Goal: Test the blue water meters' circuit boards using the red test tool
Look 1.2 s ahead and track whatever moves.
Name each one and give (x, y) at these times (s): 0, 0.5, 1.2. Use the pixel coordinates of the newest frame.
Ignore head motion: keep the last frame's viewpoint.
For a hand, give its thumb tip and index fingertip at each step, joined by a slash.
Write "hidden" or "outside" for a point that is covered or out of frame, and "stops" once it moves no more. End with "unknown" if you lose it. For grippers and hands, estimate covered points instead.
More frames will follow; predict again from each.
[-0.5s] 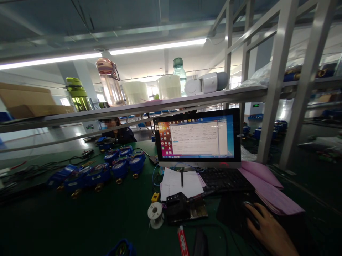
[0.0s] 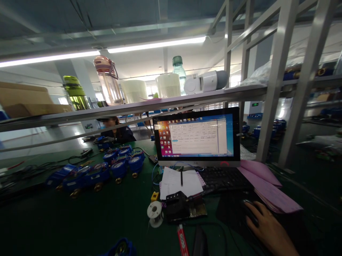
black barcode scanner: (201, 243) (201, 243) outside
right hand: (249, 215)/(245, 204) (233, 248)/(226, 225) outside

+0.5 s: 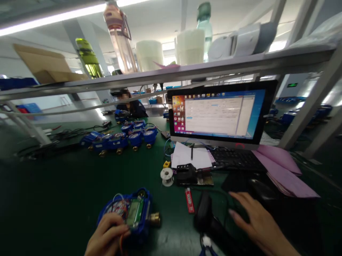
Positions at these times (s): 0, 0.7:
test cable with orange, yellow and green leads: (121, 245) outside
black barcode scanner: (211, 222) (170, 223)
right hand: (235, 211)/(231, 194) (187, 236)/(186, 236)

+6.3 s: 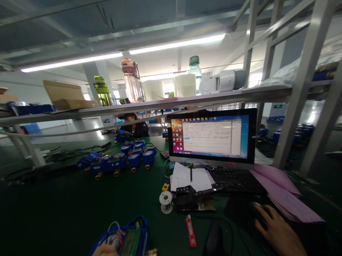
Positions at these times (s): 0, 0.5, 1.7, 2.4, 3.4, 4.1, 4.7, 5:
blue water meter with exposed circuit board: (126, 240) (126, 240) (126, 240) (126, 240) (126, 240) (126, 240) (124, 254) (124, 251)
red lighter: (191, 231) (191, 231) (185, 230) outside outside (195, 226) (174, 234) (174, 234)
right hand: (258, 217)/(255, 206) outside/(235, 240) (180, 238)/(182, 240) (180, 245)/outside (179, 251)/outside (196, 225)/(197, 218) outside/(147, 235) outside/(144, 220)

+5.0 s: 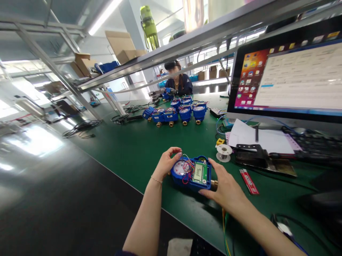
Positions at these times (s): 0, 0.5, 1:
blue water meter with exposed circuit board: (191, 173) (201, 182) (204, 184)
left hand: (184, 153)/(183, 152) (201, 195)/(193, 185) (198, 171)/(199, 173)
right hand: (203, 187)/(208, 159) (210, 165)/(204, 156) (213, 178)/(203, 169)

